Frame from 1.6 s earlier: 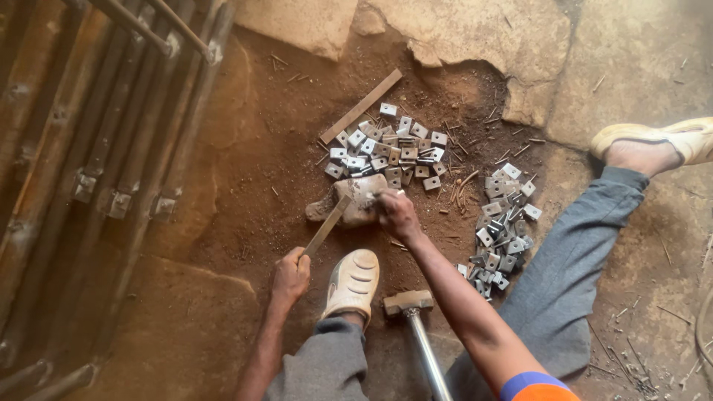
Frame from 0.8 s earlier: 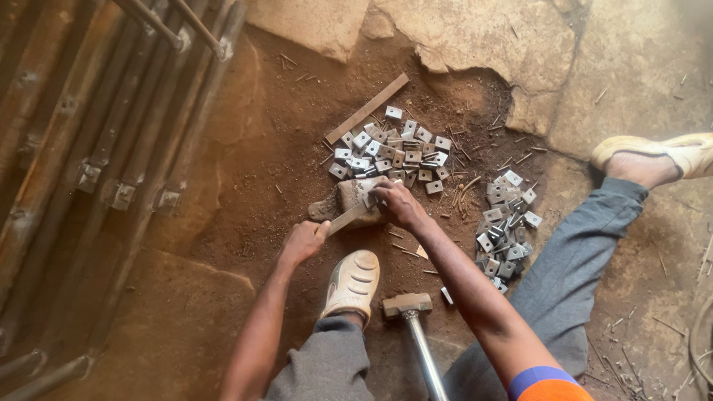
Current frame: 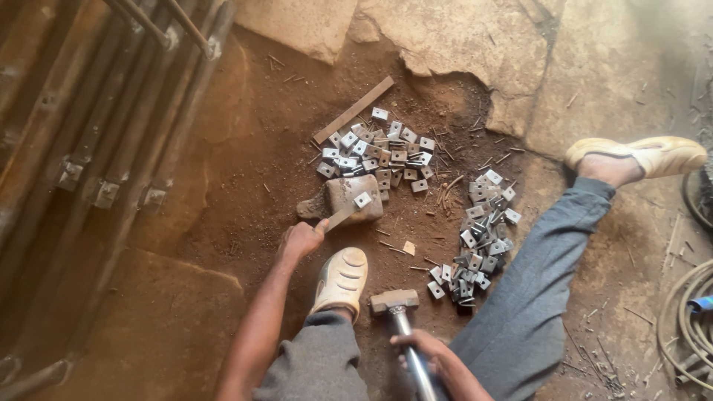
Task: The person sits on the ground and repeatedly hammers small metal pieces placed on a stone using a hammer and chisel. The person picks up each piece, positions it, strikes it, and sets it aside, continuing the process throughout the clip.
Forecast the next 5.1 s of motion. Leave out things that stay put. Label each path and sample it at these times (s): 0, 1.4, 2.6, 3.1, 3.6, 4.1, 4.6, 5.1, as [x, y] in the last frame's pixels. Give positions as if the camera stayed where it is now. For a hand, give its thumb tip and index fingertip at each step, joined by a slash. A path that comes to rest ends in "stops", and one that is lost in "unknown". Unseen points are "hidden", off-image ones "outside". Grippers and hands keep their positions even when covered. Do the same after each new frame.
sledgehammer with metal handle: [402, 324] [442, 191] [428, 191] [421, 183] [417, 183] [405, 275] [401, 322] [400, 321]
flat metal bar (chisel): [340, 215] [340, 215] [340, 213] [343, 215] [343, 216] [341, 215] [350, 188] [328, 187]
small metal bracket with hole: [362, 199] [361, 196] [361, 194] [363, 197] [363, 199] [362, 195] [374, 165] hidden
left hand: [326, 220]/[309, 233] [329, 220]/[314, 234] [329, 218]/[315, 232] [330, 218]/[316, 232] [330, 220]/[316, 232] [330, 221]/[319, 239] [331, 209]/[325, 213] [314, 217]/[313, 223]
right hand: [391, 338]/[395, 341] [406, 204]/[422, 189] [400, 212]/[403, 215] [400, 216]/[415, 204] [397, 220]/[415, 200] [401, 311]/[408, 283] [397, 341]/[407, 311] [401, 325]/[412, 303]

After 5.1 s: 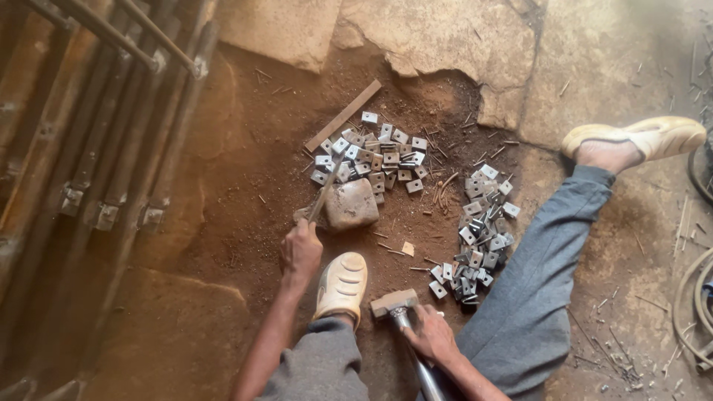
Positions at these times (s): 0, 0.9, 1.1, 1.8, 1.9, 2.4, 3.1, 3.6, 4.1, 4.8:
sledgehammer with metal handle: [402, 324] [406, 333] [406, 333] [406, 333] [406, 333] [406, 333] [406, 330] [454, 219] [388, 208] [398, 188]
flat metal bar (chisel): [323, 195] [327, 246] [330, 249] [332, 234] [332, 233] [331, 227] [337, 222] [337, 221] [338, 226] [337, 219]
small metal bracket with hole: hidden hidden [502, 223] [358, 214] [358, 212] [354, 207] [358, 205] [357, 203] [359, 206] [358, 198]
left hand: [311, 225]/[311, 231] [315, 275]/[312, 273] [315, 279]/[315, 274] [315, 249]/[308, 260] [315, 245]/[306, 261] [315, 234]/[308, 251] [322, 228]/[308, 245] [324, 228]/[310, 241] stops
right hand: [404, 328]/[415, 306] [493, 226]/[508, 229] [493, 221]/[511, 222] [367, 210]/[365, 205] [368, 209]/[366, 204] [362, 205]/[357, 204] [398, 328]/[428, 309] [438, 265]/[446, 260] [380, 233]/[392, 209] [395, 218]/[407, 202]

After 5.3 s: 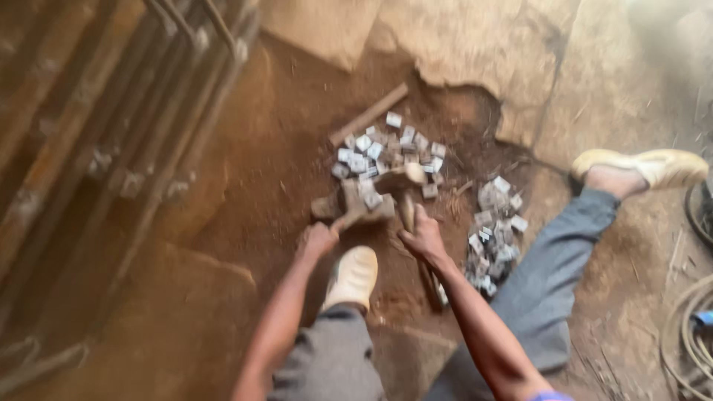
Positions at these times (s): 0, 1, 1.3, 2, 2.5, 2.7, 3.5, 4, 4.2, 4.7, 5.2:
sledgehammer with metal handle: [407, 206] [417, 195] [422, 183] [410, 307] [410, 333] stops
flat metal bar (chisel): [350, 217] [351, 218] [349, 218] [358, 197] [348, 203] [343, 211] [341, 216] [338, 229] [343, 231] [354, 221] [357, 217]
small metal bracket with hole: [372, 199] [372, 200] [372, 201] [379, 174] hidden hidden hidden hidden hidden hidden hidden
small metal bracket with hole: hidden hidden hidden hidden hidden hidden [454, 214] [381, 205] stops
left hand: [342, 218]/[324, 231] [341, 221]/[324, 235] [340, 221]/[324, 233] [343, 217]/[336, 220] [341, 222]/[337, 224] [336, 237]/[341, 235] [325, 249]/[331, 247] [322, 247]/[319, 255] [327, 243]/[322, 254] [339, 226]/[328, 241] [344, 221]/[328, 235]
right hand: [403, 225]/[406, 208] [398, 213]/[406, 202] [412, 215]/[427, 196] [403, 338]/[407, 312] [435, 306]/[450, 297] [484, 253]/[493, 254] [455, 220]/[462, 210] [385, 209]/[390, 200] [385, 209]/[384, 203] [380, 206]/[373, 205] [399, 342]/[405, 344]

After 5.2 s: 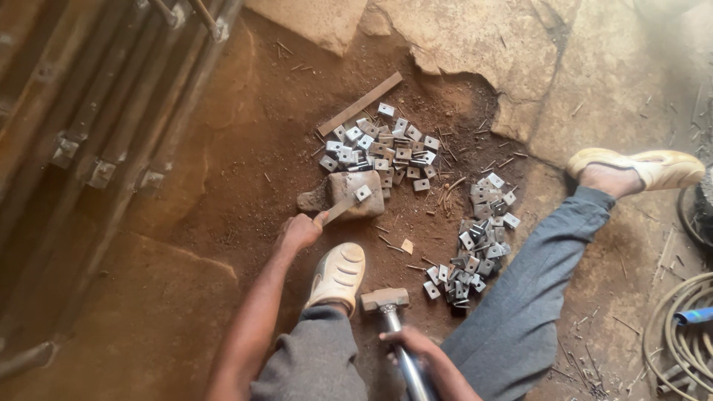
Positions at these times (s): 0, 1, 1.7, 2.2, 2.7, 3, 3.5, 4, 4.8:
sledgehammer with metal handle: [393, 323] [408, 190] [416, 174] [393, 201] [393, 201] [415, 174] [400, 253] [392, 318] [399, 323]
flat metal bar (chisel): [340, 208] [338, 208] [337, 207] [340, 209] [340, 209] [338, 209] [341, 210] [347, 184] [311, 210]
small metal bracket with hole: [362, 193] [361, 189] [360, 189] [362, 191] [362, 191] [361, 190] [363, 192] [369, 161] hidden
left hand: [326, 213]/[310, 227] [328, 210]/[312, 225] [327, 210]/[313, 226] [329, 211]/[314, 225] [328, 213]/[315, 228] [329, 212]/[314, 225] [331, 214]/[315, 226] [320, 210]/[319, 210] [297, 241]/[303, 236]
right hand: [380, 335]/[387, 336] [398, 222]/[407, 207] [405, 207]/[415, 190] [390, 226]/[397, 204] [387, 218]/[396, 202] [401, 212]/[418, 197] [398, 275]/[405, 250] [389, 333]/[401, 304] [470, 202]/[495, 199]

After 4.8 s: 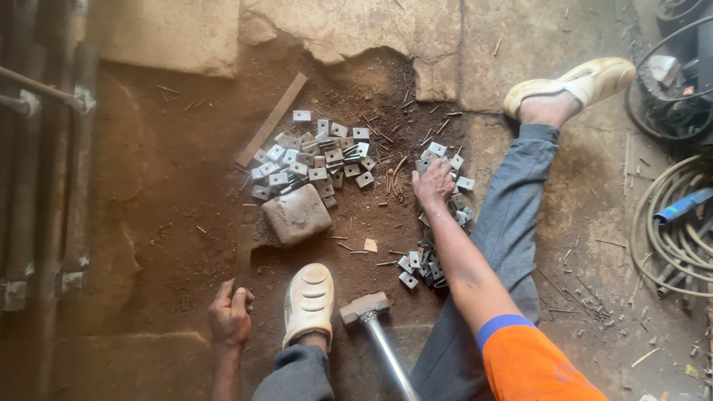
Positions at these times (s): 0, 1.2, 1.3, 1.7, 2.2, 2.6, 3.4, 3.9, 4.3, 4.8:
sledgehammer with metal handle: [375, 331] [375, 331] [375, 331] [375, 331] [375, 331] [375, 331] [377, 255] [328, 212] [366, 167] [332, 194]
flat metal bar (chisel): [244, 251] [277, 240] [277, 238] [263, 248] [279, 237] [282, 229] stops
small metal bracket with hole: hidden [311, 199] [308, 199] [306, 210] [298, 209] [300, 207] stops
left hand: [240, 290]/[246, 280] [259, 260]/[261, 276] [258, 259]/[260, 273] [245, 271]/[248, 284] [259, 251]/[260, 272] [265, 240]/[258, 271] [267, 237]/[257, 254] [270, 240]/[265, 258] [270, 238]/[262, 254] [273, 236]/[266, 251]
right hand: [415, 173]/[439, 162] [316, 200]/[309, 192] [317, 199]/[310, 189] [310, 201]/[311, 198] [303, 219]/[294, 208] [302, 216]/[292, 208] [379, 281]/[380, 269] [334, 233]/[332, 220] [347, 204]/[365, 191] [344, 226]/[343, 200]

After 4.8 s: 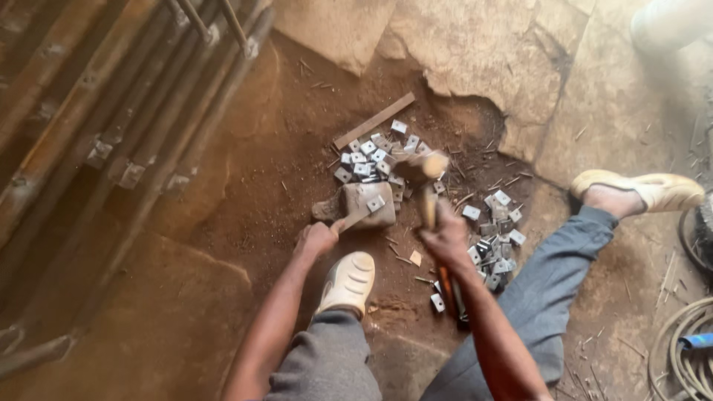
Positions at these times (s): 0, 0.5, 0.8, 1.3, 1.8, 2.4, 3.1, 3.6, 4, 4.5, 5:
sledgehammer with metal handle: [429, 197] [414, 221] [475, 187] [433, 183] [418, 285] [411, 334] stops
flat metal bar (chisel): [353, 218] [352, 221] [355, 218] [353, 218] [351, 218] [341, 203] [315, 219] [335, 225] [335, 233] [351, 225] [353, 219]
small metal bracket with hole: [471, 213] [471, 213] [471, 213] [471, 213] [471, 213] [471, 213] [496, 214] [417, 210] [379, 208] stops
left hand: [342, 221]/[326, 233] [342, 220]/[323, 234] [342, 221]/[325, 234] [343, 220]/[324, 233] [342, 219]/[326, 232] [332, 218]/[328, 219] [306, 246]/[304, 256] [320, 248]/[315, 254] [318, 251]/[313, 264] [335, 227]/[322, 248] [338, 223]/[320, 238]
right hand: [419, 230]/[427, 210] [410, 239]/[419, 221] [432, 213]/[450, 209] [416, 217]/[431, 198] [407, 312]/[418, 285] [397, 345]/[406, 318] [475, 225]/[482, 215] [412, 220]/[416, 208] [382, 214]/[382, 207] [376, 217]/[374, 211] [399, 232]/[399, 216]

